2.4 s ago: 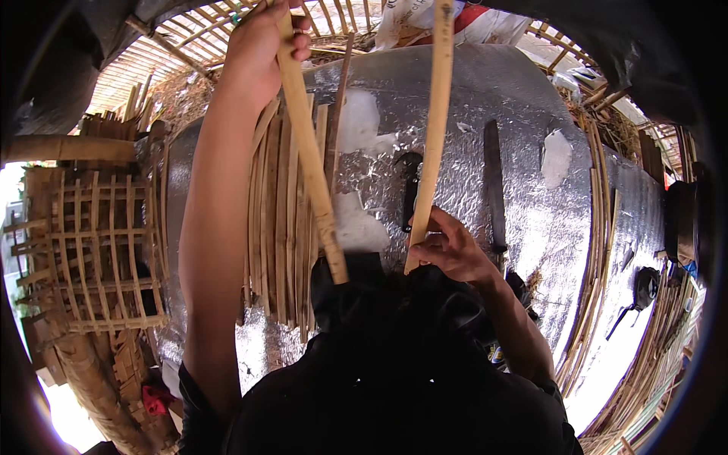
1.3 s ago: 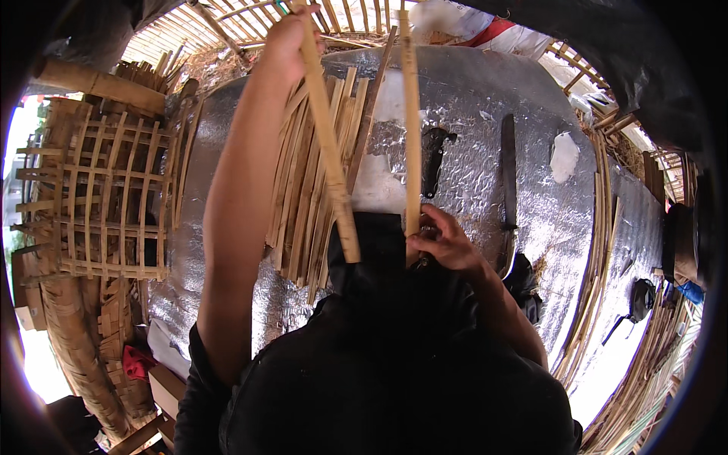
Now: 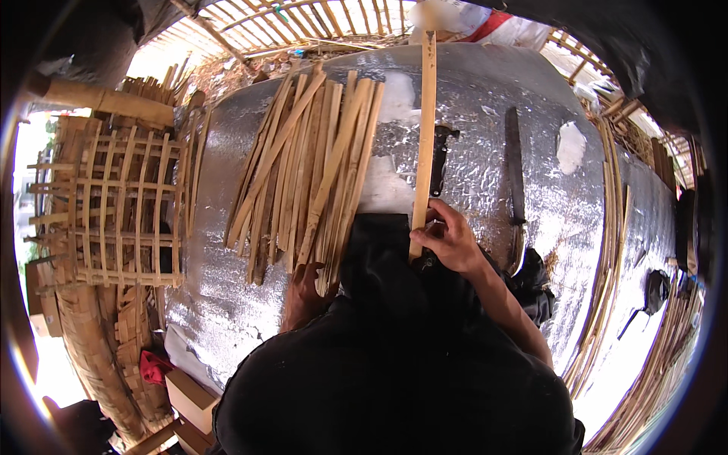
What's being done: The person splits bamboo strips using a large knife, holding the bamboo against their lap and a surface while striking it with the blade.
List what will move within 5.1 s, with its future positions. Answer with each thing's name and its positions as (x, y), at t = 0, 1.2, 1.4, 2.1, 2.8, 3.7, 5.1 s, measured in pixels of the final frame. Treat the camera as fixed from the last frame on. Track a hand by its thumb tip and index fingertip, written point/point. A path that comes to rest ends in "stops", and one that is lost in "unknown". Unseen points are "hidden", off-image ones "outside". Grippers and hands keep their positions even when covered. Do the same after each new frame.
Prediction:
long pale bamboo strip: hidden hidden hidden (582, 254) (517, 243) (513, 27) outside
short pale bamboo strip: (425, 148) hidden hidden hidden (566, 250) stops
left hand: (330, 280)/(323, 266) (312, 220)/(289, 196) (315, 219)/(291, 196) (391, 123)/(396, 92) (476, 185)/(477, 167) (523, 17)/(522, 27) outside
right hand: (412, 234)/(416, 206) (384, 269)/(381, 249) (508, 214)/(517, 198) (581, 298)/(571, 305) (579, 265)/(589, 257) (565, 83)/(566, 75) (298, 233)/(293, 212)

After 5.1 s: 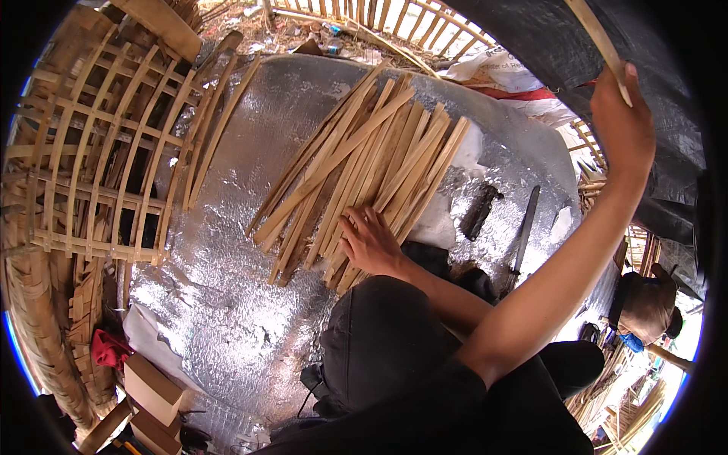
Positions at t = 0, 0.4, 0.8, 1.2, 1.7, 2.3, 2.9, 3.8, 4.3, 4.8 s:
long pale bamboo strip: (609, 51) (579, 27) (569, 19) (591, 36) (589, 42) outside (540, 135) (456, 121) (459, 93) (491, 112)
thin dark bamboo strip: hidden hidden hidden hidden hidden hidden (612, 132) (563, 185) (536, 153) (554, 176)
left hand: (624, 66)/(625, 76) (593, 32)/(591, 27) (573, 17)/(564, 7) (590, 23)/(586, 19) (607, 39)/(604, 37) (565, 34)/(548, 26) (485, 29)/(500, 38) (369, 40)/(387, 30) (434, 63)/(444, 56) (468, 67)/(454, 61)
right hand: (345, 241)/(344, 218) (319, 222)/(314, 204) (322, 206)/(319, 181) (387, 250)/(394, 228) (422, 217)/(436, 206) (535, 213)/(532, 202) (631, 215)/(623, 193) (560, 194)/(562, 181) (571, 209)/(570, 196) (571, 205)/(567, 196)

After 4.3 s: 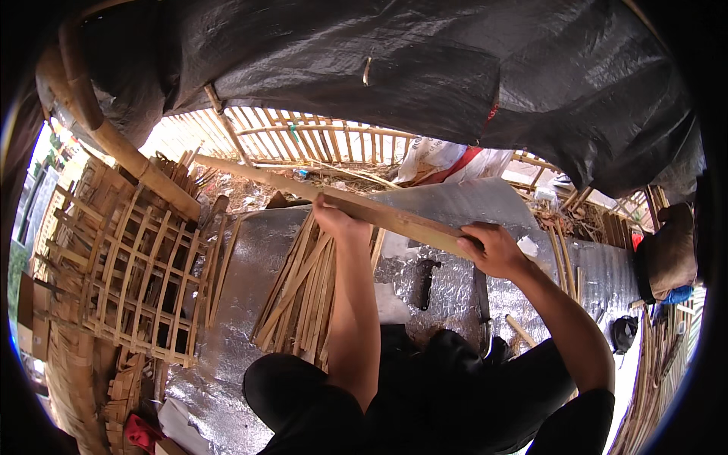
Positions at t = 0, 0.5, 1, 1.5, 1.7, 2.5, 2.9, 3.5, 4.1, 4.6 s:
long pale bamboo strip: (347, 207) (374, 208) (368, 220) (373, 219) (372, 216) (370, 208) (363, 81) (459, 189) (448, 208) (453, 205)
thin dark bamboo strip: (409, 220) (442, 226) (444, 220) (447, 225) (449, 223) (440, 214) (527, 135) (541, 161) (523, 174) (516, 177)
left hand: (320, 197)/(330, 187) (338, 189)/(337, 187) (295, 197)/(299, 190) (311, 199)/(316, 188) (307, 196)/(310, 187) (306, 185)/(305, 177) (351, 39)/(353, 26) (425, 220)/(426, 212) (424, 236)/(422, 237) (419, 243)/(419, 242)
right hand: (462, 243)/(464, 232) (466, 239)/(467, 234) (426, 221)/(432, 223) (432, 226)/(437, 227) (432, 226)/(440, 227) (452, 219)/(455, 217) (522, 161)/(517, 155) (552, 153)/(547, 149) (538, 160)/(533, 157) (521, 164)/(519, 166)

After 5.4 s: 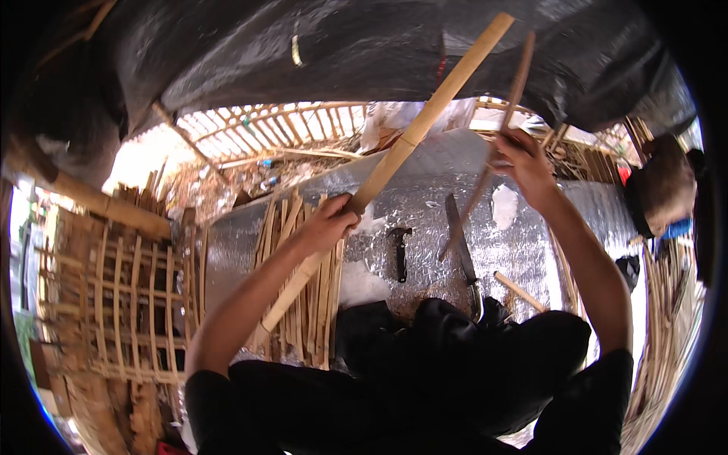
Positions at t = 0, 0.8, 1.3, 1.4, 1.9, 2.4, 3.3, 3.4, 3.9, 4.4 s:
large knife: (463, 253) (463, 253) (488, 262) (496, 260) (466, 239) (456, 235) (474, 253) (475, 256) (465, 253) (449, 229)
long pale bamboo strip: (370, 191) (405, 231) (422, 226) (422, 222) (428, 229) (429, 231) (431, 233) stops
thin dark bamboo strip: (497, 146) (535, 273) stops
left hand: (354, 216)/(357, 215) (386, 251)/(380, 249) (416, 236)/(413, 223) (421, 232)/(416, 217) (424, 240)/(421, 229) (424, 243)/(421, 234) (428, 242)/(426, 228) (426, 243)/(424, 228) (426, 248)/(421, 238) (426, 249)/(421, 242)
right hand: (499, 137)/(494, 136) (477, 311)/(488, 301) (481, 320)/(483, 312) (486, 323)/(490, 315) (465, 287)/(471, 288) (459, 277)/(468, 283) (473, 305)/(481, 316) (474, 309)/(481, 319) (466, 305)/(473, 306) (454, 271)/(463, 269)

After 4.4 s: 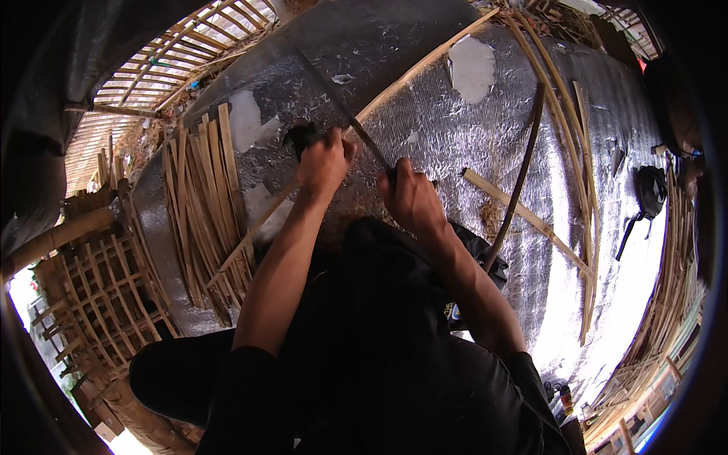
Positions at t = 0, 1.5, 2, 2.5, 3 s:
large knife: (350, 117) (338, 127) (347, 133) (335, 115) (409, 128)
long pale bamboo strip: (353, 125) (343, 119) (341, 132) (345, 140) (351, 147)
left hand: (348, 143)/(337, 136) (337, 136)/(336, 131) (334, 147)/(324, 146) (340, 153)/(337, 150) (353, 158)/(340, 143)
right hand: (382, 177)/(398, 171) (380, 180)/(398, 182) (396, 188)/(413, 184) (368, 162)/(394, 166) (432, 199)/(439, 192)

